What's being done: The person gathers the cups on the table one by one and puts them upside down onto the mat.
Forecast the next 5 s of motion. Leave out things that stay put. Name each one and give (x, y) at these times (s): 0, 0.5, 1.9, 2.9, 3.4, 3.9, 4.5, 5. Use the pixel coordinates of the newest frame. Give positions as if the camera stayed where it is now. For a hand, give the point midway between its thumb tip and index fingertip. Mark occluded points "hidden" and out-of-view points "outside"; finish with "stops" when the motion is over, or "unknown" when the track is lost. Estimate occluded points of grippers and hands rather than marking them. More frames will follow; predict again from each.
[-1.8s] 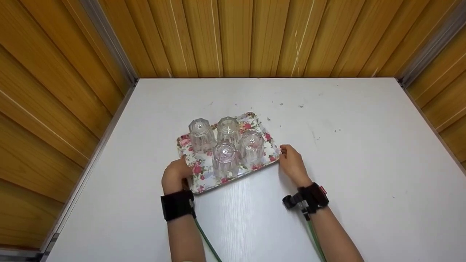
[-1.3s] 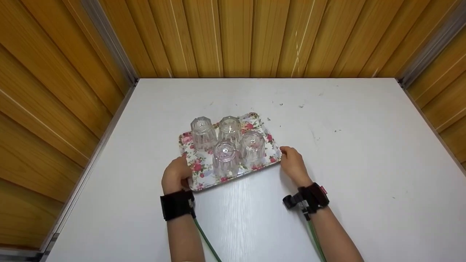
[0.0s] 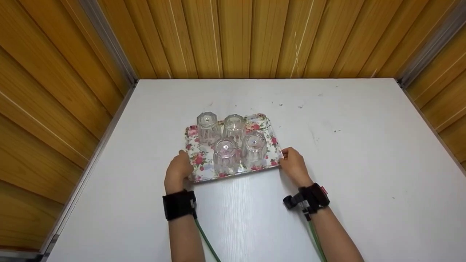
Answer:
left hand: (188, 161) (189, 164) (195, 168) (196, 168) (197, 168) (194, 168) stops

